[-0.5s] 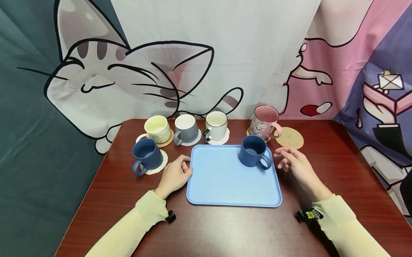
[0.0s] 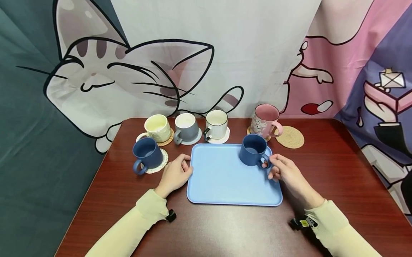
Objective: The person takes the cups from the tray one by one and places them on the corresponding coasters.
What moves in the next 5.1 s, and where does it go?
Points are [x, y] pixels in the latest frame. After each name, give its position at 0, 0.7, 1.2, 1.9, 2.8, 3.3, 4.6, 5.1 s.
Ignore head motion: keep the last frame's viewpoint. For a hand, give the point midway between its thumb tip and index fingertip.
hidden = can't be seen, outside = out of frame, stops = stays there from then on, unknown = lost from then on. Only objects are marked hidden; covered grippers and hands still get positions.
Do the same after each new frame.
dark blue mug: [253, 151] [253, 150] [253, 150] [256, 149] [292, 143] [302, 136] [296, 130] [295, 130]
right hand: [268, 161] [265, 163] [267, 162] [272, 162] [306, 157] [317, 148] [308, 140] [308, 140]

